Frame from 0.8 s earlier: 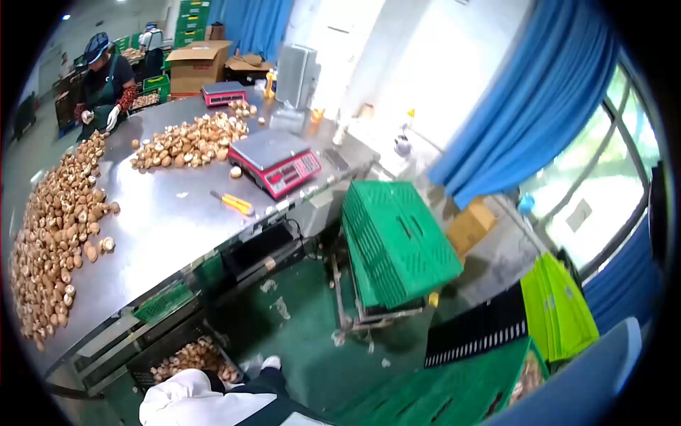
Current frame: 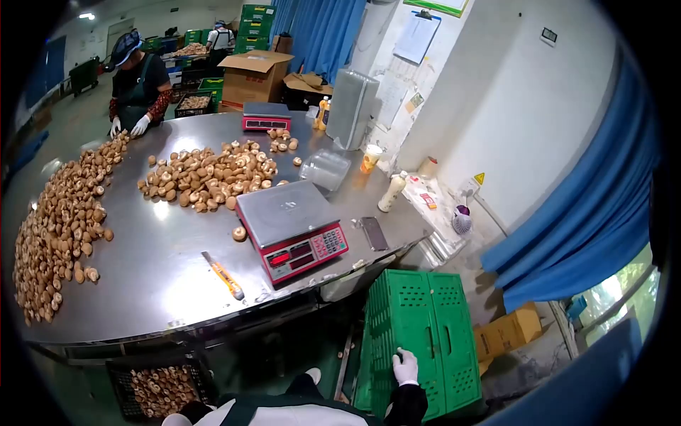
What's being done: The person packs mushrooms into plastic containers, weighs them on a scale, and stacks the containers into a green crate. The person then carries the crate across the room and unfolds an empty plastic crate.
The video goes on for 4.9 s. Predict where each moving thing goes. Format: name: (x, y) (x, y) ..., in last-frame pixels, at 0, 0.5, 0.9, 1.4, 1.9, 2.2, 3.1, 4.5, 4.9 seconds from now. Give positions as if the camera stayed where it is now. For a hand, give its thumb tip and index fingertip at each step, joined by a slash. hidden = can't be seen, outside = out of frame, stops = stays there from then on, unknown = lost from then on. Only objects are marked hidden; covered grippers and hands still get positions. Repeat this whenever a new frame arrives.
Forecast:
green folding plastic crate: (428, 339) (434, 320) (441, 303) (468, 297) (476, 299) (457, 321) (467, 328) (498, 310) (473, 308)
left hand: (231, 381)/(226, 384) (373, 321)/(368, 319) (425, 314)/(429, 313) (433, 318)/(445, 316) (426, 303)/(421, 314) (421, 318)/(422, 317) (422, 323)/(425, 323) (447, 271)/(450, 270) (432, 279)/(437, 278)
right hand: (394, 357)/(400, 349) (436, 332)/(446, 329) (433, 337)/(440, 335) (495, 312)/(502, 308) (471, 341)/(479, 336) (439, 360)/(451, 364) (448, 362)/(465, 365) (494, 392)/(505, 381) (434, 411)/(433, 414)

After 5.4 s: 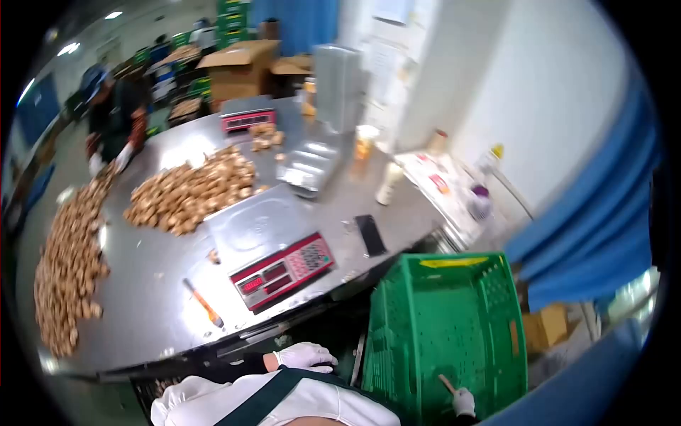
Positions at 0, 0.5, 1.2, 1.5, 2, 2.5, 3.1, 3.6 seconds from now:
green folding plastic crate: (460, 335) (400, 299) hidden hidden hidden hidden hidden hidden
orange utility knife: (204, 305) (204, 305) (200, 301) (186, 301) (172, 300) stops
brown mushroom: hidden hidden hidden hidden (191, 195) (168, 316) hidden hidden
clear plastic container: (304, 174) (304, 174) (292, 164) (292, 162) (292, 162) (291, 165) (301, 166) (267, 226)
left hand: (331, 370)/(336, 364) (193, 356)/(194, 346) (209, 321)/(204, 306) (206, 306)/(193, 296) (184, 267)/(178, 263) (163, 312)/(163, 309) (154, 315)/(145, 311) (220, 261)/(212, 244)
right hand: (457, 392)/(457, 395) (329, 309)/(331, 298) (277, 172)/(281, 170) (221, 175)/(221, 174) (194, 199)/(191, 192) (285, 161)/(290, 157) (303, 159)/(303, 161) (276, 242)/(269, 238)

